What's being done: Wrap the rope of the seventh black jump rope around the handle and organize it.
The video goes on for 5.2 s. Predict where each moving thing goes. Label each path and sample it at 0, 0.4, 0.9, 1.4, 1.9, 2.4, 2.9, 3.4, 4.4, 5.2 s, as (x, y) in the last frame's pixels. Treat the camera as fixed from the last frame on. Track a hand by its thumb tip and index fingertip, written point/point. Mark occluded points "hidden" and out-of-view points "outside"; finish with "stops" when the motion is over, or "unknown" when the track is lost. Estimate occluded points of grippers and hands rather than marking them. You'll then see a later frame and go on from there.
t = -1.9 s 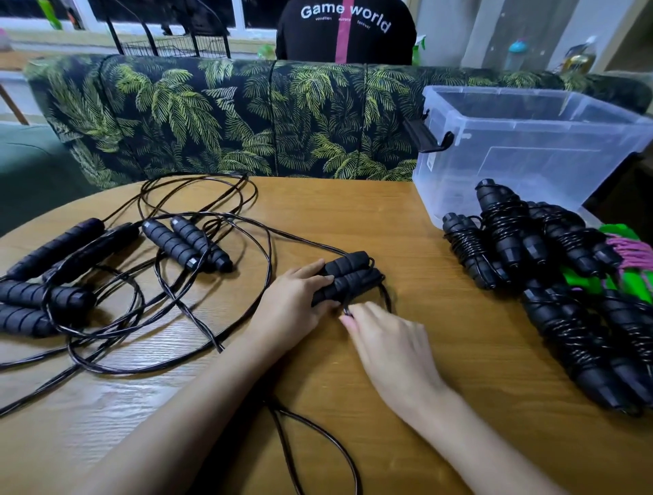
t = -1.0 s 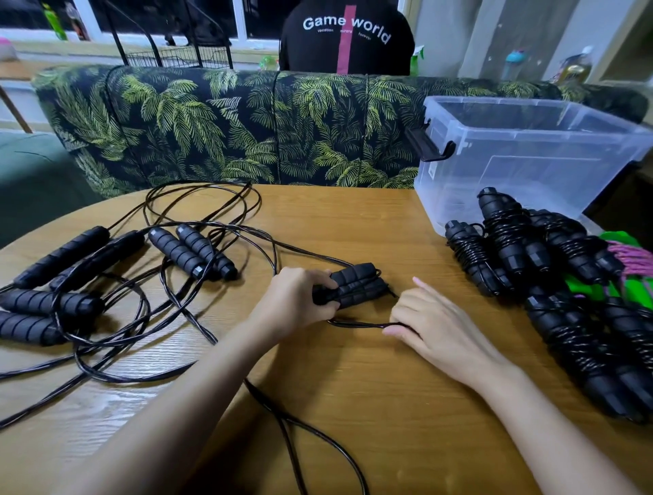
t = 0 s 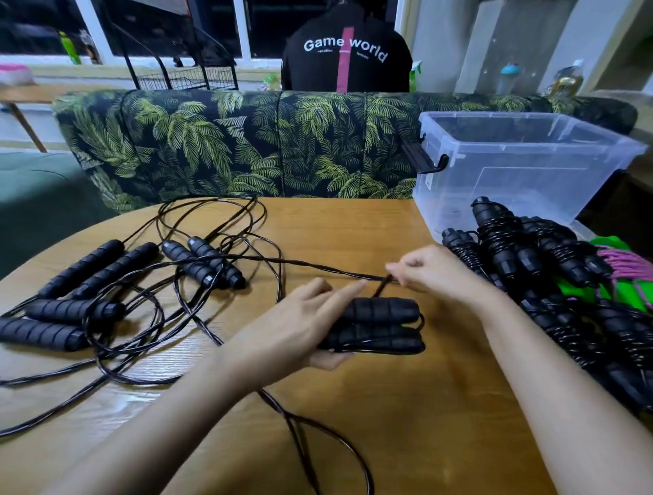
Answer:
black jump rope with foam handles: (359, 326) (334, 282) (344, 280) (345, 284) (333, 277) (322, 274) (343, 315) (333, 282) (309, 251) (287, 261)
left hand: (349, 352)/(350, 276) (322, 322)/(299, 266) (345, 303)/(343, 263) (369, 310)/(342, 263) (352, 305)/(327, 249) (334, 299)/(327, 240) (353, 344)/(345, 251) (345, 310)/(320, 246) (334, 271)/(305, 221) (306, 287)/(284, 232)
right hand: (379, 263)/(402, 288) (355, 290)/(352, 304) (361, 311)/(354, 331) (360, 330)/(365, 338) (393, 326)/(407, 326) (409, 316)/(420, 321) (373, 245)/(388, 273) (355, 286)/(343, 302) (374, 320)/(387, 326) (395, 292)/(407, 317)

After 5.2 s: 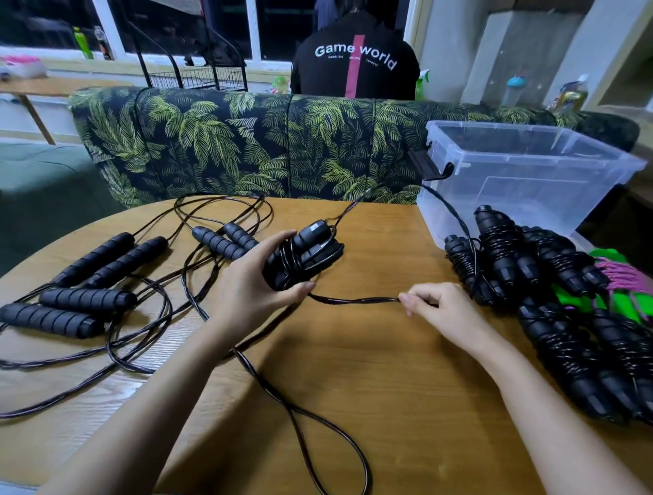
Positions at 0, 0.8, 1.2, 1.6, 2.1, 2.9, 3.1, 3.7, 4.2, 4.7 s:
black jump rope with foam handles: (295, 259) (326, 272) (329, 261) (338, 279) (358, 241) (372, 262) (366, 266) (375, 271) (383, 276) (369, 275)
left hand: (313, 285)/(294, 230) (334, 308)/(313, 252) (349, 280)/(331, 251) (354, 288)/(338, 277) (366, 280)/(356, 262) (362, 266)/(356, 250) (365, 275)/(350, 260) (364, 286)/(358, 255) (365, 282)/(358, 251) (363, 283)/(348, 239)
right hand: (398, 293)/(409, 318) (360, 270)/(367, 302) (339, 304)/(345, 308) (342, 311)/(353, 229) (359, 263)/(368, 212) (386, 265)/(391, 239) (353, 292)/(371, 241) (358, 303)/(385, 246) (366, 292)/(392, 241) (360, 294)/(381, 249)

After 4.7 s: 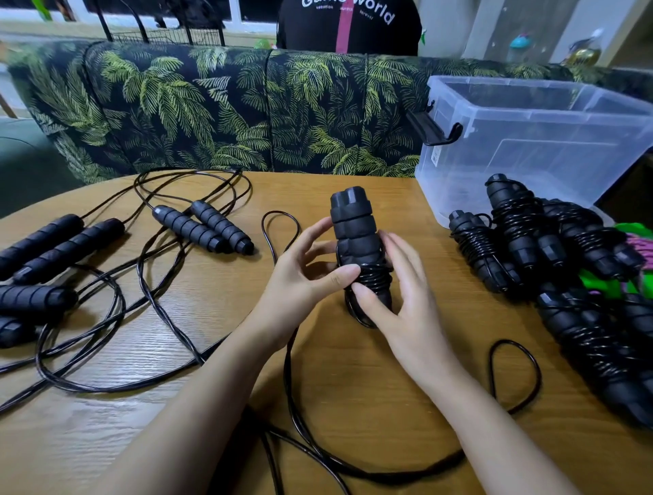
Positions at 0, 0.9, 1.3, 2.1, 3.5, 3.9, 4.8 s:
left hand: (356, 272)/(336, 217) (356, 265)/(332, 218) (349, 259)/(328, 222) (356, 268)/(341, 220) (349, 272)/(342, 226) (357, 266)/(342, 220) (360, 275)/(342, 228)
right hand: (352, 285)/(378, 229) (344, 292)/(376, 224) (332, 307)/(368, 227) (336, 307)/(398, 222) (354, 288)/(375, 226) (337, 294)/(374, 224) (337, 304)/(394, 225)

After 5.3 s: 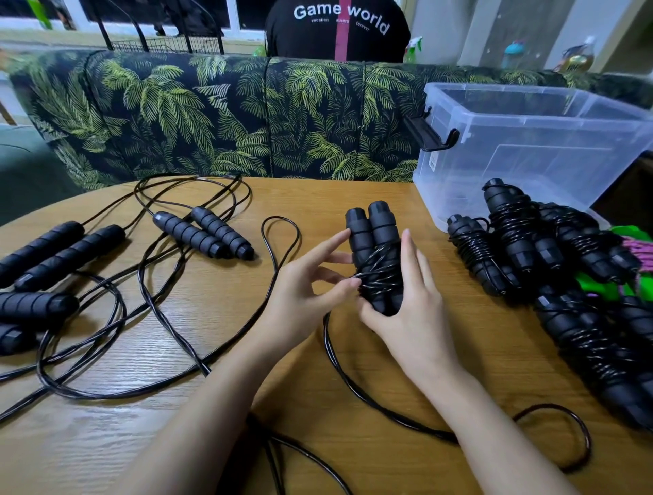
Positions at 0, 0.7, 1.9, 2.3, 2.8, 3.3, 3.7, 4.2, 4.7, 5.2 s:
black jump rope with foam handles: (379, 265) (370, 264) (369, 271) (375, 266) (366, 267) (358, 271) (349, 276) (360, 273) (367, 275) (361, 273)
left hand: (355, 282)/(348, 227) (352, 267)/(339, 227) (359, 276)/(346, 229) (353, 273)/(348, 228) (346, 270)/(343, 228) (347, 267)/(334, 232) (349, 267)/(319, 237) (348, 267)/(335, 236) (347, 266)/(337, 233) (353, 279)/(333, 226)
right hand: (355, 298)/(406, 226) (350, 298)/(391, 225) (339, 309)/(386, 228) (354, 288)/(384, 229) (353, 290)/(372, 233) (340, 300)/(358, 236) (326, 309)/(356, 236) (341, 298)/(368, 232) (344, 296)/(380, 230) (355, 288)/(371, 235)

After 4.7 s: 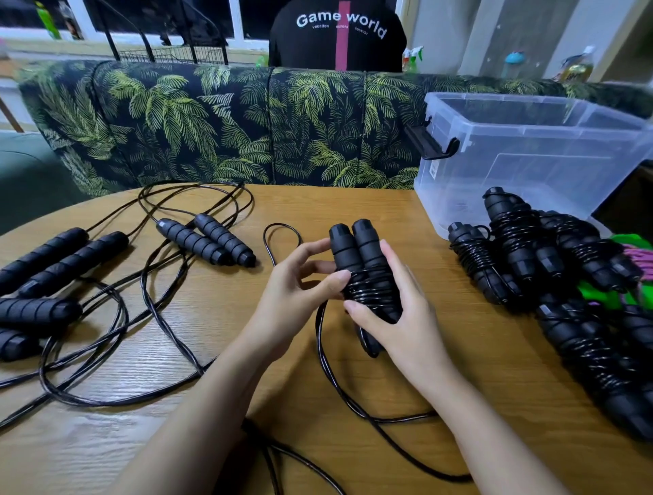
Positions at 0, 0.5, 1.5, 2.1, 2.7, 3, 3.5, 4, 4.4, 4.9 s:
left hand: (348, 274)/(338, 240) (354, 287)/(334, 234) (353, 284)/(342, 233) (343, 278)/(348, 244) (351, 272)/(340, 243) (349, 271)/(340, 247) (349, 272)/(335, 247) (353, 279)/(337, 251) (356, 283)/(334, 255) (362, 288)/(356, 246)
right hand: (345, 304)/(381, 238) (356, 296)/(372, 243) (352, 298)/(384, 236) (350, 301)/(373, 238) (341, 308)/(371, 237) (339, 311)/(375, 233) (340, 308)/(370, 237) (338, 312)/(385, 238) (340, 313)/(379, 238) (352, 310)/(389, 238)

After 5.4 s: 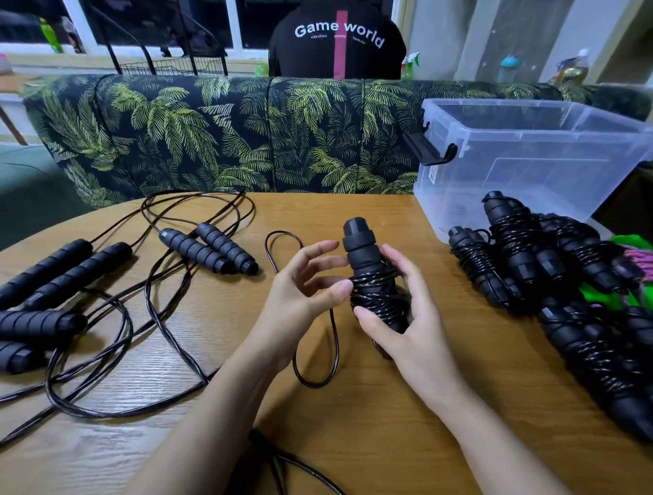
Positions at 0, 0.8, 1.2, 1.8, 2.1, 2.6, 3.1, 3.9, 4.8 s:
black jump rope with foam handles: (375, 287) (361, 287) (359, 289) (363, 289) (366, 290) (387, 285) (395, 283) (370, 290) (353, 290)
left hand: (348, 288)/(340, 246) (353, 284)/(346, 254) (354, 284)/(339, 259) (353, 288)/(332, 262) (355, 290)/(336, 262) (343, 269)/(340, 255) (367, 288)/(365, 267) (340, 276)/(351, 265) (357, 275)/(350, 264)
right hand: (356, 313)/(377, 250) (340, 313)/(361, 250) (337, 324)/(368, 248) (340, 325)/(379, 249) (342, 325)/(373, 250) (359, 311)/(381, 250) (368, 303)/(393, 247) (349, 318)/(365, 250) (330, 331)/(366, 249)

